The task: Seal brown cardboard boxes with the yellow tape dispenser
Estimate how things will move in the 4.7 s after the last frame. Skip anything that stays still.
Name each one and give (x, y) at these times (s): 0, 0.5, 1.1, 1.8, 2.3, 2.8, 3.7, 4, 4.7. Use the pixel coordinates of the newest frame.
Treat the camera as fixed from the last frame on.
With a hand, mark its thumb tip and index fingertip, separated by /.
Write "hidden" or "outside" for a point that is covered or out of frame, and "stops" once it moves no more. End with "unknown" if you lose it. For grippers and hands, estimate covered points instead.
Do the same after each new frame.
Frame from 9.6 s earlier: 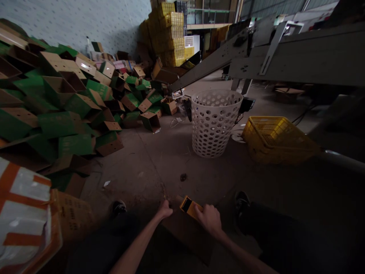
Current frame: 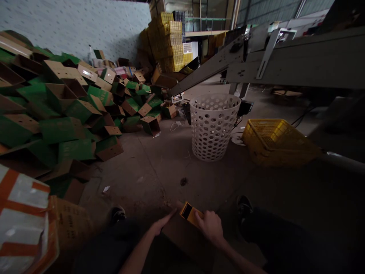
left hand: (175, 209)/(180, 221) (177, 212)/(174, 217) (176, 211)/(172, 217) (175, 215)/(170, 220) unknown

